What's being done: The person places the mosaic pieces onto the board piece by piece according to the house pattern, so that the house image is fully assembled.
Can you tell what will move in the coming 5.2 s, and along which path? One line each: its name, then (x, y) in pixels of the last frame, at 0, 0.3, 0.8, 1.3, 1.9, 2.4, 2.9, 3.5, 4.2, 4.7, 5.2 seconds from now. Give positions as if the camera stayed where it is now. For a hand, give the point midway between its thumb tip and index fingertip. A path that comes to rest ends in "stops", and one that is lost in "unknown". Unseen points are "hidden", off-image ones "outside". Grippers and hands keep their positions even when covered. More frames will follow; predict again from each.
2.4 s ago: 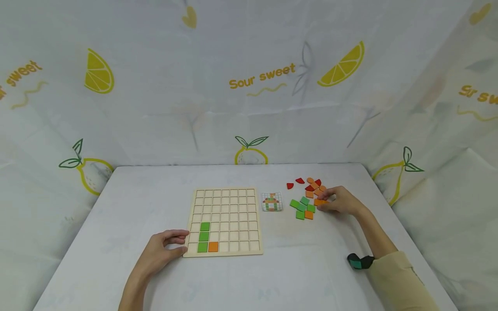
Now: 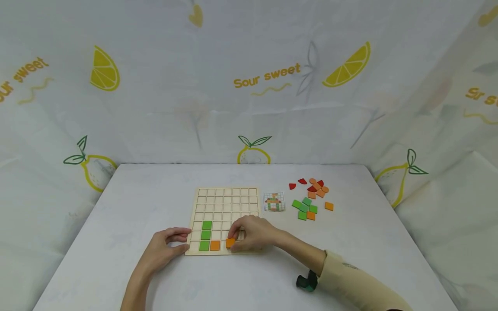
green square tile: (296, 204) (296, 204) (296, 204) (296, 204) (296, 204) (296, 204) (296, 204) (296, 204) (296, 203) (286, 198) (260, 203)
left hand: (194, 241) (194, 241) (195, 241) (195, 241) (195, 239) (197, 229) stops
right hand: (237, 247) (232, 249) (233, 248) (240, 242) (273, 210) (298, 198) (300, 201) (301, 205) (302, 206) (292, 202) (264, 206)

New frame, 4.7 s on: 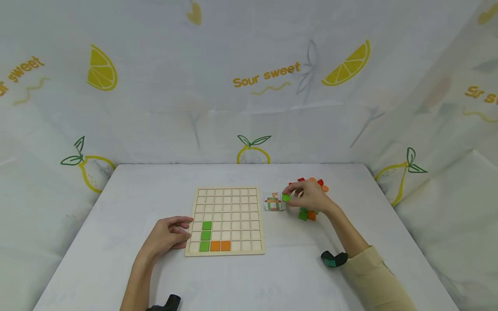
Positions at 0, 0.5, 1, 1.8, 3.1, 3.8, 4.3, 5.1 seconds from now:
green square tile: (286, 198) (260, 203) (236, 221) (235, 225) stops
right hand: (293, 201) (264, 206) (240, 224) (241, 227) (264, 213) (306, 199) (315, 202) (315, 204)

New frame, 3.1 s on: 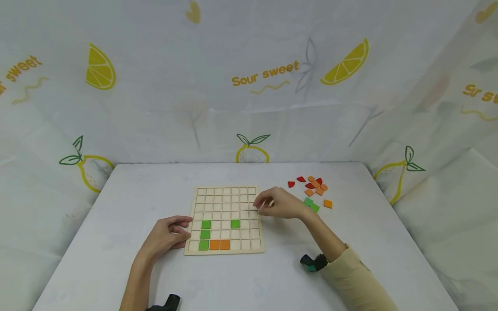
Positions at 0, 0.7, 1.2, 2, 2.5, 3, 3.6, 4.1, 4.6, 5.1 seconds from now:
teal-green square tile: (308, 201) (308, 201) (308, 201) (307, 201) (307, 201) (307, 202) (306, 199) (286, 200) (259, 213) (237, 231)
right hand: (263, 212) (305, 198) (314, 201) (314, 203) (313, 203) (313, 204) (312, 202) (292, 204) (265, 218) (243, 236)

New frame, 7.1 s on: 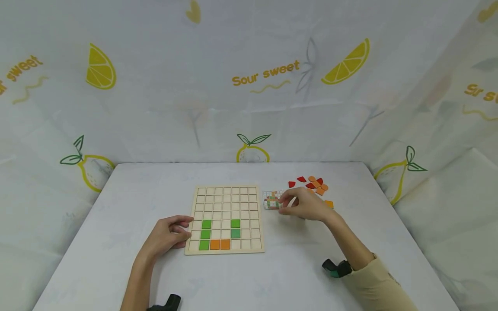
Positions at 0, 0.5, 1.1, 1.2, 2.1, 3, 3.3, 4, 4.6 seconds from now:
green square tile: (316, 208) (316, 208) (316, 208) (316, 208) (316, 206) (291, 205) (278, 210) (251, 225) (238, 241)
right hand: (287, 210) (316, 203) (323, 208) (323, 208) (323, 210) (298, 210) (285, 213) (256, 230) (245, 244)

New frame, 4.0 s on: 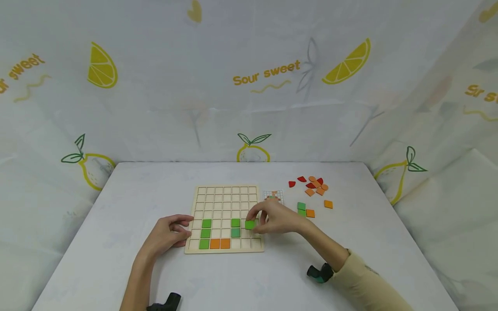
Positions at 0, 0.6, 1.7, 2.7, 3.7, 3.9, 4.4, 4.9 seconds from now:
green square tile: (251, 225) (238, 240) stops
light orange square tile: (310, 192) (310, 192) (310, 192) hidden (308, 192) (308, 189) (280, 185) (244, 193)
right hand: (256, 229) (245, 244) (248, 238) (311, 190) (316, 195) (315, 192) (285, 187) (249, 196)

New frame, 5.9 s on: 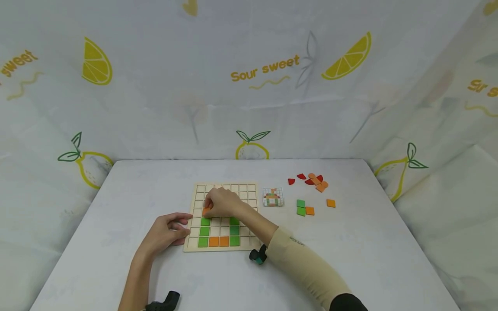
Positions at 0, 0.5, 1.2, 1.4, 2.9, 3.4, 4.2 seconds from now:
right hand: (211, 214) (212, 213) (219, 205) (225, 199) (319, 177) (321, 181) (322, 182)

